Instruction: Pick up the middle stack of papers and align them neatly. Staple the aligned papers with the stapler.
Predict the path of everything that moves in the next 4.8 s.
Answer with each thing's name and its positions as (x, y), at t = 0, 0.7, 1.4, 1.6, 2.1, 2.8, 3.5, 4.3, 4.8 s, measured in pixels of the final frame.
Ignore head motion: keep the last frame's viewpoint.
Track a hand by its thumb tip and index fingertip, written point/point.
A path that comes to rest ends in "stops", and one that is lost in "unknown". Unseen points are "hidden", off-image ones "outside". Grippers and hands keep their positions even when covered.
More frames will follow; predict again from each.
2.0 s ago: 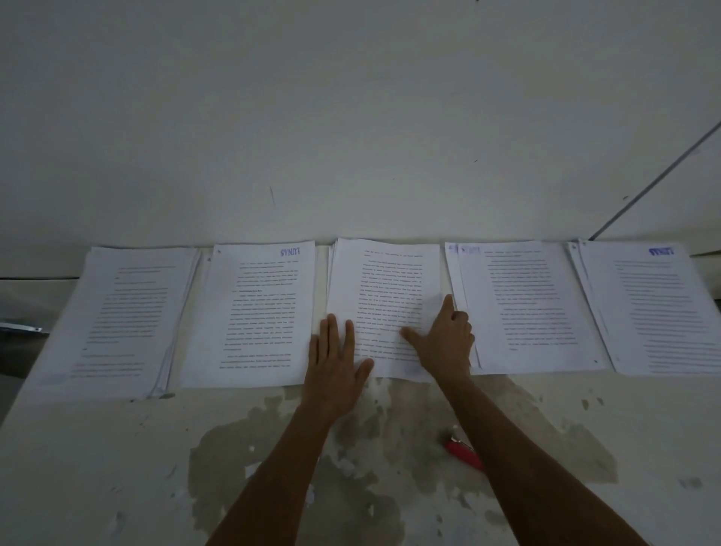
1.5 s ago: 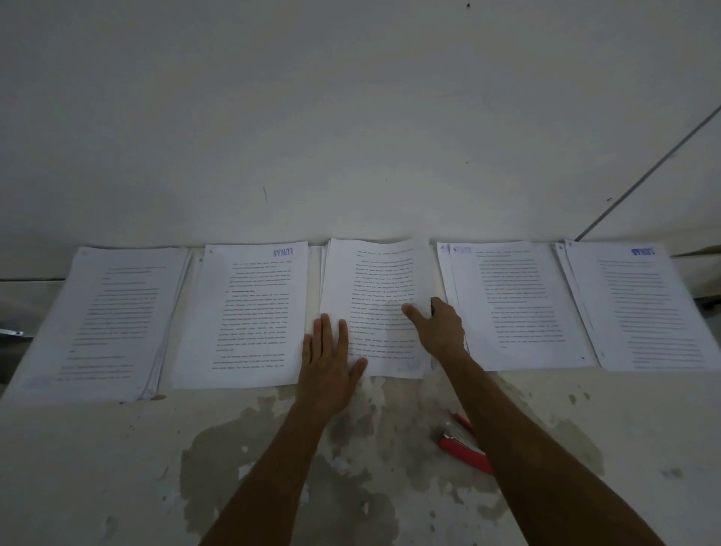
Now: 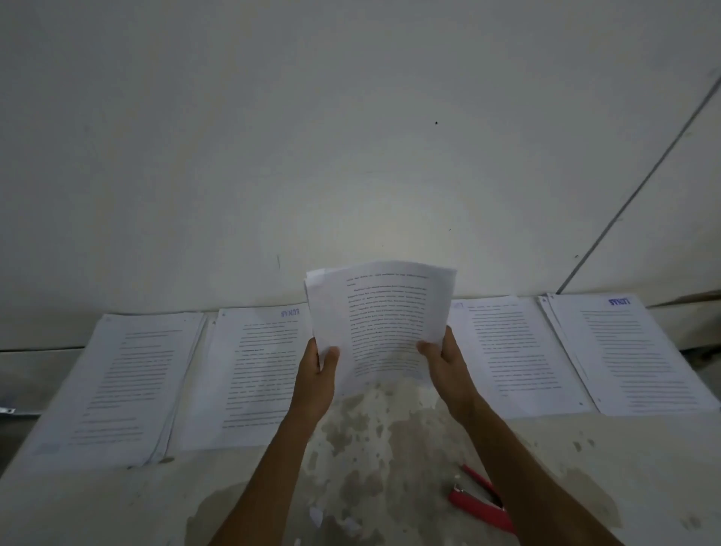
stack of printed papers: (381, 326) (383, 346) (397, 516) (410, 531) (380, 537) outside outside outside outside
red stapler: (482, 503) (482, 503) (482, 503) (482, 503) (482, 503) (482, 503) (482, 503) (498, 492) outside
left hand: (335, 345)/(325, 325) (331, 369)/(325, 344) (330, 493)/(335, 454) (341, 512)/(342, 467) (303, 504)/(309, 470) outside/(374, 544) (448, 487)/(442, 485) (467, 483)/(438, 478) (480, 491)/(447, 485)
right hand: (421, 341)/(421, 319) (430, 359)/(424, 342) (483, 519)/(493, 484) outside/(543, 534) (463, 487)/(466, 443) (482, 513)/(453, 491) (505, 506)/(463, 484) (469, 486)/(480, 445) outside/(540, 468)

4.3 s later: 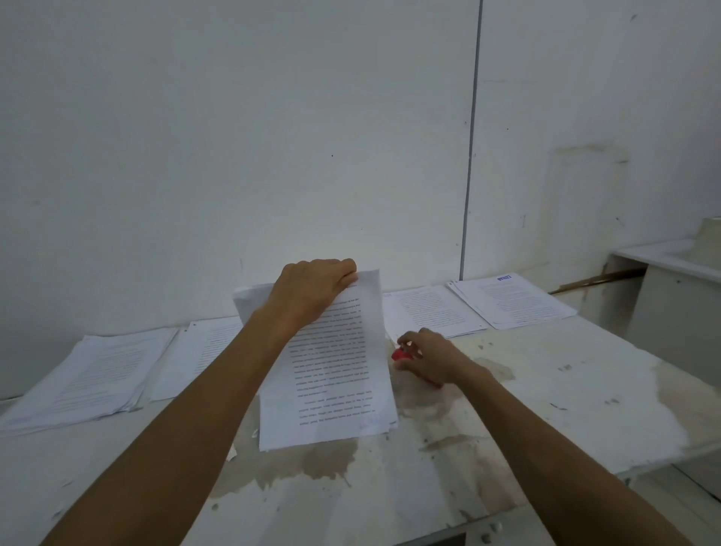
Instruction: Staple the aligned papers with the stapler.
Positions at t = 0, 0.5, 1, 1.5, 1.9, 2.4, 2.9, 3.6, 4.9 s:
stack of printed papers: (321, 360) (318, 357) (316, 362) (319, 361) (320, 359) (322, 358) (324, 357) (323, 351) (386, 316)
red stapler: (415, 362) (413, 261) (385, 262) (385, 265) (386, 266) (388, 265) (387, 264) (411, 249) (398, 256)
left hand: (352, 270)/(339, 281) (354, 258)/(340, 270) (358, 260)/(355, 267) (358, 260)/(356, 265) (364, 262)/(363, 261) (364, 261)/(358, 267) (364, 260)/(358, 269) (357, 254)/(349, 265) (352, 228)/(363, 221)
right hand: (393, 362)/(400, 343) (400, 284)/(388, 249) (382, 287)/(369, 258) (377, 287)/(372, 261) (378, 287)/(377, 265) (379, 284)/(376, 262) (377, 284)/(376, 261) (380, 264)/(400, 256) (365, 227)/(363, 229)

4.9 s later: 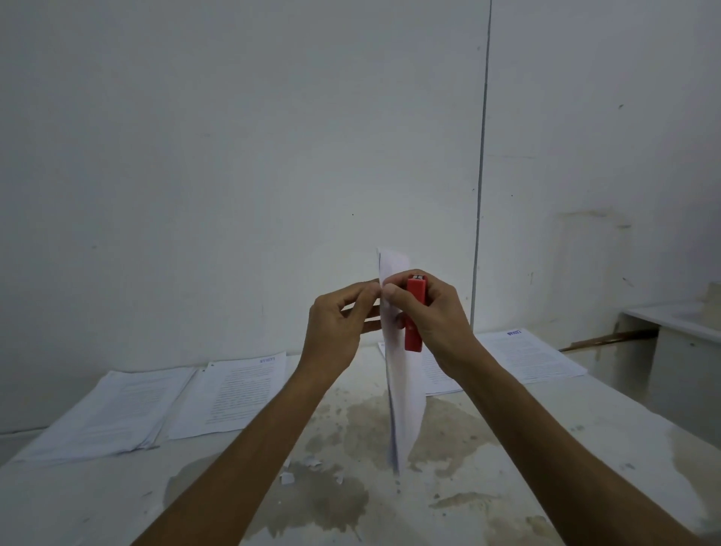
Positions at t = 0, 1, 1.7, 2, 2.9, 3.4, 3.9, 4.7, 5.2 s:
stack of printed papers: (402, 366) (380, 360) (361, 380) (332, 391) (341, 419) (355, 425) (351, 423) (332, 442) (299, 492)
red stapler: (415, 312) (424, 307) (436, 296) (455, 277) (428, 274) (438, 283) (419, 297) (412, 334) (450, 469)
left hand: (375, 286)/(383, 279) (385, 292)/(385, 275) (378, 258)/(368, 267) (379, 268)/(374, 273) (387, 274)/(385, 292) (389, 279)/(390, 298) (379, 279)/(376, 294) (364, 297)/(362, 301) (326, 341)/(321, 359)
right hand: (386, 286)/(384, 287) (401, 278)/(401, 281) (407, 276)/(406, 280) (465, 224)/(448, 252) (440, 235)/(420, 262) (444, 255)/(429, 276) (392, 298)/(397, 291) (402, 307)/(397, 313) (422, 462)/(429, 472)

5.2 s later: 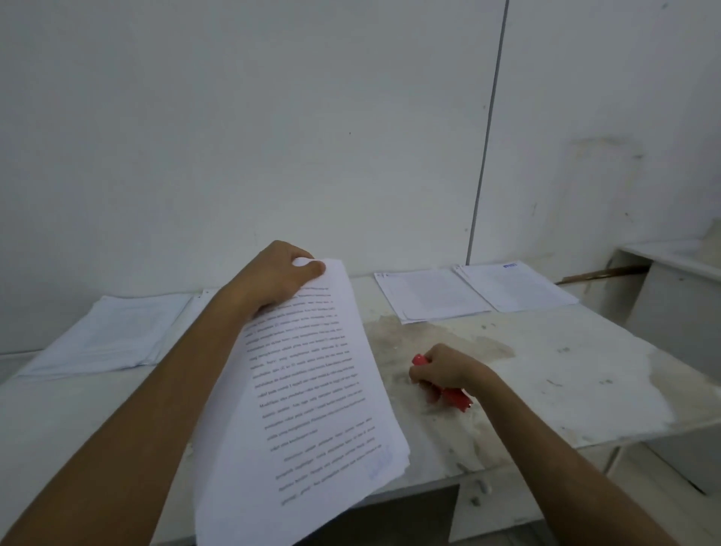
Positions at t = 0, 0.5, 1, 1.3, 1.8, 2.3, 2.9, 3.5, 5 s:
stack of printed papers: (299, 400) (290, 457) (301, 451) (301, 438) (311, 348) (307, 307) (317, 279) (322, 320) (318, 299)
red stapler: (442, 383) (441, 385) (424, 375) (424, 372) (425, 316) (404, 325) (415, 300) (412, 339) (409, 251)
left hand: (323, 260)/(318, 279) (323, 321)/(319, 342) (337, 320)/(330, 341) (334, 309)/(326, 331) (337, 234)/(333, 242) (360, 232)/(343, 220) (266, 250)/(255, 251) (275, 306)/(263, 295) (352, 191)/(351, 192)
right hand: (415, 377)/(422, 386) (414, 387)/(420, 394) (397, 371)/(418, 352) (402, 365)/(420, 338) (412, 265)/(396, 271) (372, 295)/(372, 299) (386, 260)/(384, 269) (383, 309)/(385, 321) (380, 231)/(378, 236)

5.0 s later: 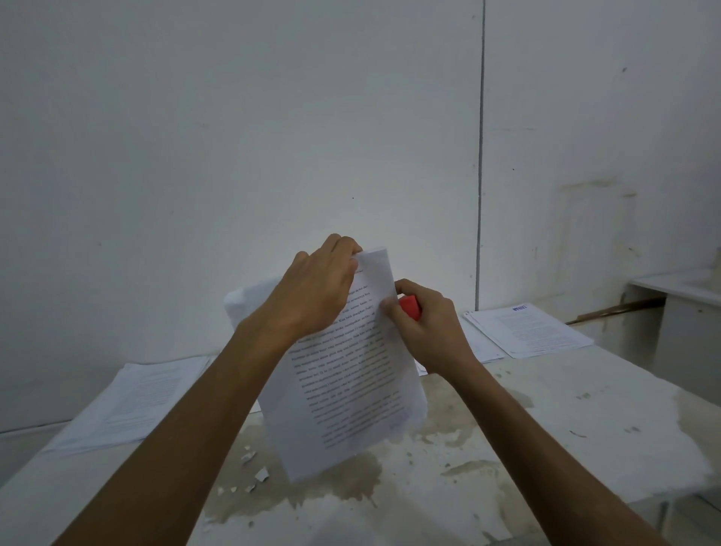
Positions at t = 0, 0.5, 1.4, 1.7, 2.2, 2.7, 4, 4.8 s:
stack of printed papers: (329, 362) (331, 364) (314, 376) (307, 386) (308, 386) (307, 391) (284, 393) (291, 386)
red stapler: (411, 311) (410, 305) (415, 293) (412, 291) (401, 273) (387, 264) (396, 270) (397, 272)
left hand: (355, 262)/(355, 262) (357, 258)/(361, 260) (353, 259)/(348, 271) (351, 264)/(348, 275) (356, 267)/(353, 275) (362, 265)/(357, 272) (368, 267)/(370, 266) (369, 270)/(371, 270)
right hand: (383, 294)/(382, 298) (383, 286)/(385, 273) (388, 292)/(397, 253) (381, 296)/(377, 252) (384, 292)/(368, 251) (371, 292)/(359, 262) (385, 298)/(375, 271) (383, 291)/(390, 265)

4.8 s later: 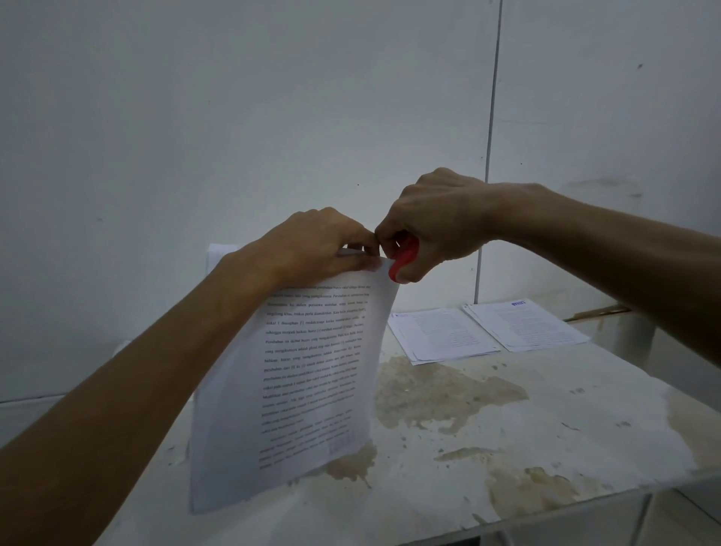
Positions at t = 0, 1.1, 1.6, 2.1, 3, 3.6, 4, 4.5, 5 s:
stack of printed papers: (293, 366) (322, 384) (376, 332) (382, 375) (372, 335) (359, 335) (345, 337) (352, 348) (350, 347)
red stapler: (403, 258) (432, 285) (432, 266) (423, 272) (451, 249) (439, 299) (414, 344) (393, 333) (381, 335)
left hand: (376, 255)/(377, 255) (374, 252)/(371, 260) (383, 231)/(387, 235) (374, 250)/(382, 256) (351, 266)/(352, 254) (309, 294)/(303, 289) (303, 321)/(301, 320) (321, 346)/(303, 330) (319, 348)/(308, 338)
right hand: (388, 276)/(396, 251) (397, 273)/(402, 277) (396, 241)/(392, 241) (385, 261)/(394, 257) (417, 239)/(422, 245) (410, 277)/(415, 282) (392, 335)/(397, 342) (383, 336)/(391, 333) (376, 338)/(386, 329)

